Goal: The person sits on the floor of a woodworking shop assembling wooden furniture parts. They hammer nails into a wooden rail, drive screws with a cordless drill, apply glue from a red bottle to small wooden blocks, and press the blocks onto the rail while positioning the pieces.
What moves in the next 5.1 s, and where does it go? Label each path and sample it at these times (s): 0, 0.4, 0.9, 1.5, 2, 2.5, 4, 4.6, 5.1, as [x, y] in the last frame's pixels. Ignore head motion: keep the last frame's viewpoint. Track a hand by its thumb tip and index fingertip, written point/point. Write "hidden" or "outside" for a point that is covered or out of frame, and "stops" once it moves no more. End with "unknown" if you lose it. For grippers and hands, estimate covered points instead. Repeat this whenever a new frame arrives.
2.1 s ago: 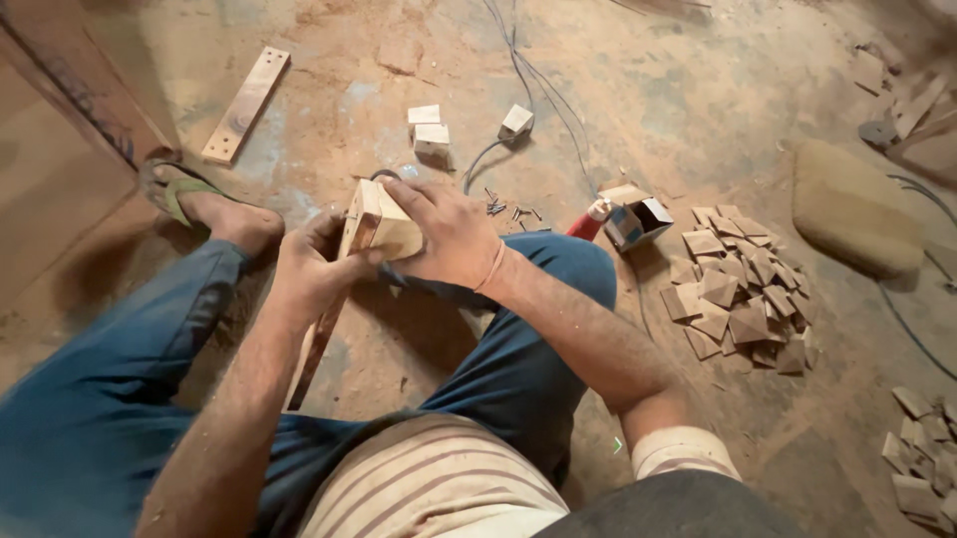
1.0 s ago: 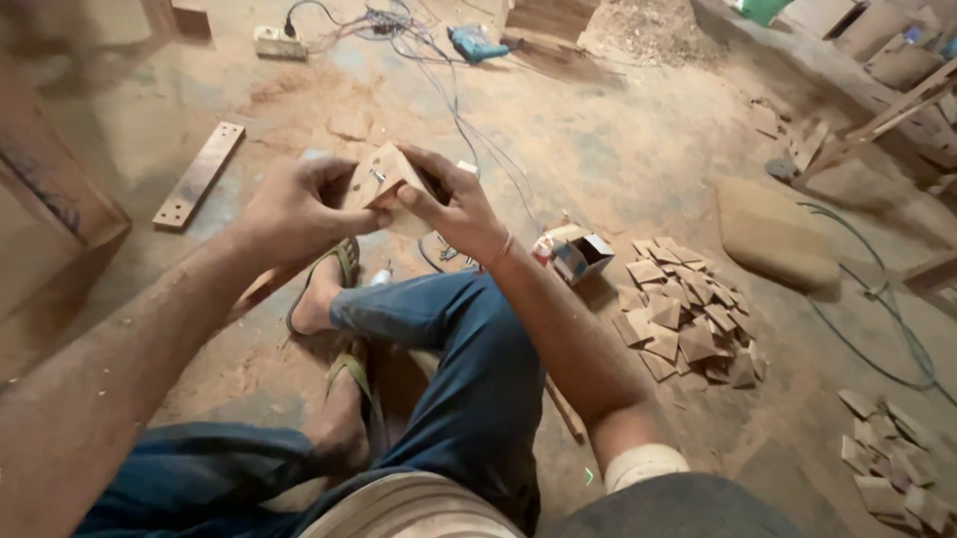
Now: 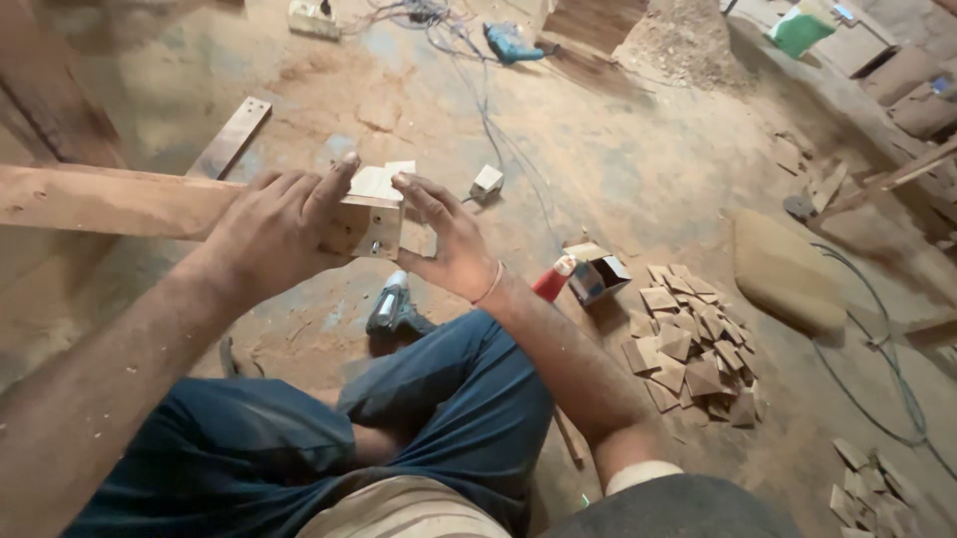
long wooden rail with drilled holes: [157, 205] [196, 265] [199, 299] [189, 312] [184, 330] [187, 338] stops
small wooden block: [374, 185] [342, 244] [323, 263] hidden hidden hidden hidden hidden hidden
blue power drill: [392, 311] [392, 311] [392, 311] [392, 311] [391, 312] [380, 275] [317, 249] stops
metal screw: [375, 247] [324, 262] [302, 275] [303, 288] [300, 300] [305, 294] [287, 280] stops
left hand: [343, 256]/[350, 164] [307, 279]/[300, 225] [291, 294]/[279, 257] [289, 307]/[275, 273] [287, 318]/[268, 296] [295, 313]/[274, 295] stops
right hand: [395, 254]/[400, 179] [343, 270]/[338, 220] [315, 287]/[317, 246] [334, 307]/[333, 271] [404, 343]/[412, 307] [393, 295]/[395, 282] [338, 266]/[348, 254] [343, 269]/[350, 258] [328, 277]/[333, 258]

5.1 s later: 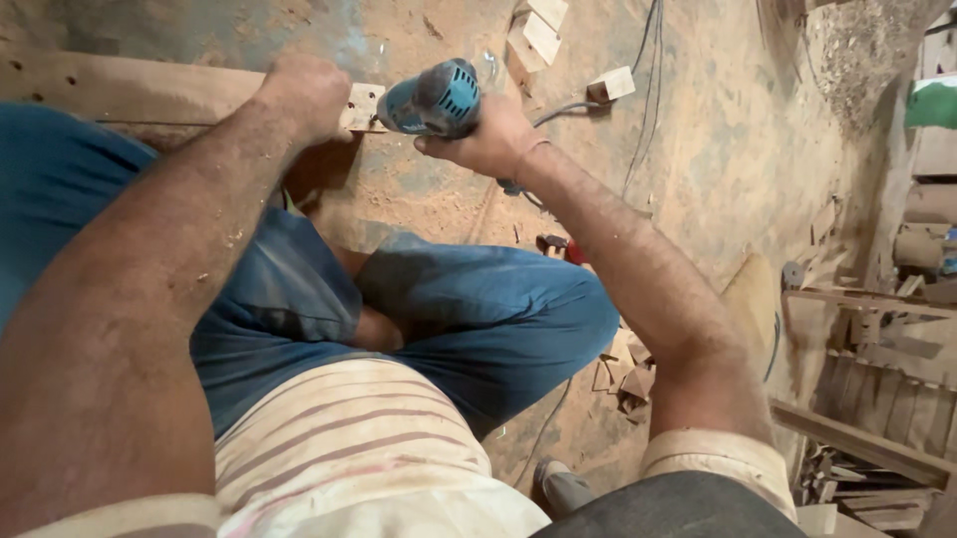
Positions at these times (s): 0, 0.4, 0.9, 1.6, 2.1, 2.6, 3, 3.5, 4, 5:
long wooden rail with drilled holes: [182, 94] [179, 94] [192, 94] [188, 92] [202, 98] [200, 97] [200, 97] [198, 93] [362, 19] [400, 125]
small wooden block: hidden hidden hidden hidden hidden hidden hidden hidden [450, 32] [438, 149]
blue power drill: [434, 102] [435, 99] [440, 97] [439, 107] [443, 112] [437, 116] [434, 117] [453, 131] [418, 171] [387, 214]
left hand: [347, 143]/[330, 103] [346, 141]/[331, 102] [352, 141]/[335, 105] [349, 139]/[335, 106] [348, 125]/[342, 108] [351, 141]/[339, 111] [354, 145]/[341, 108] [344, 141]/[340, 109] [385, 78]/[368, 18] [428, 150]/[415, 111]
right hand: [427, 152]/[439, 121] [436, 146]/[444, 114] [441, 144]/[453, 121] [451, 153]/[455, 127] [456, 154]/[458, 133] [454, 156]/[459, 139] [451, 158]/[457, 139] [453, 166]/[470, 149] [423, 201]/[440, 165] [414, 160]/[465, 107]

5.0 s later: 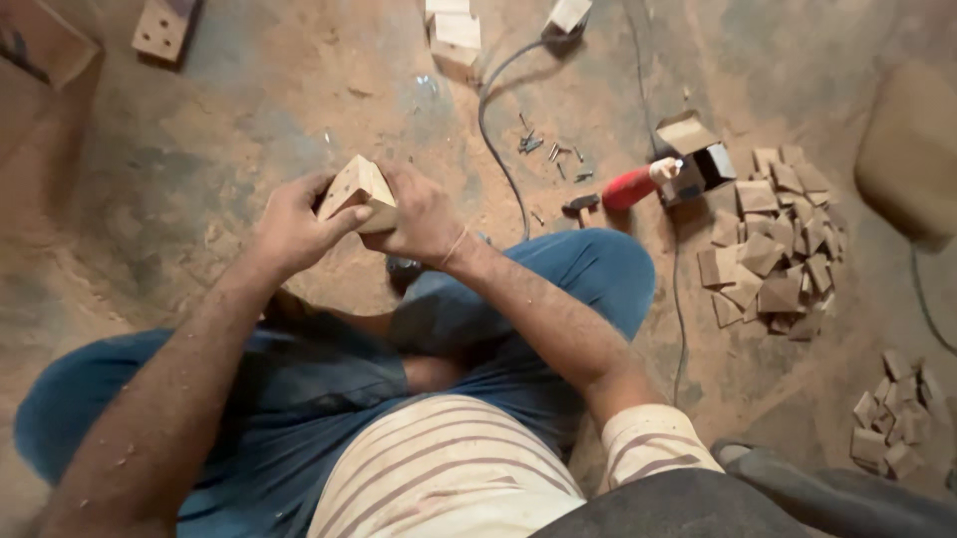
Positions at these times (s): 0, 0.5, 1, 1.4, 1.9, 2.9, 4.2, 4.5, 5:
long wooden rail with drilled holes: [332, 206] [328, 213] [321, 212] [325, 212] [326, 208] [230, 250] [241, 246] [239, 243] [232, 244]
metal screw: hidden hidden hidden hidden hidden hidden hidden [503, 135] [339, 171]
left hand: [365, 213]/[346, 183] [359, 215]/[343, 187] [348, 228]/[341, 198] [349, 223]/[344, 201] [350, 229]/[337, 203] [322, 245]/[306, 188] [338, 237]/[315, 192] [354, 233]/[318, 169] [342, 180]/[346, 177]
right hand: [363, 226]/[372, 159] [357, 234]/[365, 172] [364, 233]/[370, 170] [366, 235]/[371, 171] [361, 235]/[367, 173] [532, 146]/[529, 139] [531, 150]/[535, 140] [489, 143]/[492, 127] [346, 187]/[353, 166]

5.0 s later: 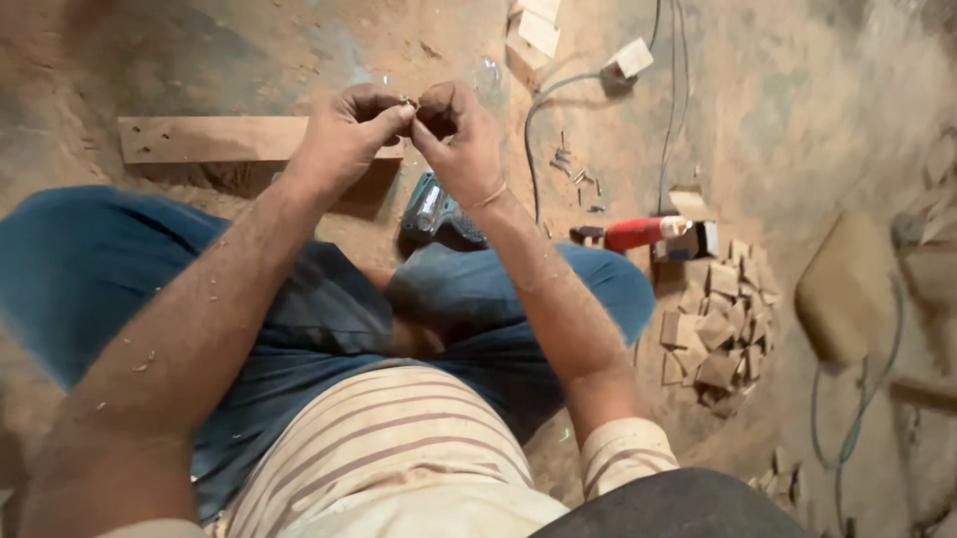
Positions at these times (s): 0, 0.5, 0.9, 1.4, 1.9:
blue power drill: [429, 209] [432, 201] [430, 201] [485, 126] [426, 82]
metal screw: [410, 105] [380, 108] [381, 116] [388, 121] [393, 116]
left hand: [409, 114]/[411, 113] [386, 111]/[380, 102] [388, 116]/[379, 108] [392, 123]/[386, 111] [393, 121]/[386, 114]
right hand: [412, 122]/[426, 105] [447, 226]/[467, 195] [436, 232]/[448, 190] [494, 167]/[501, 145] [451, 126]/[454, 87]

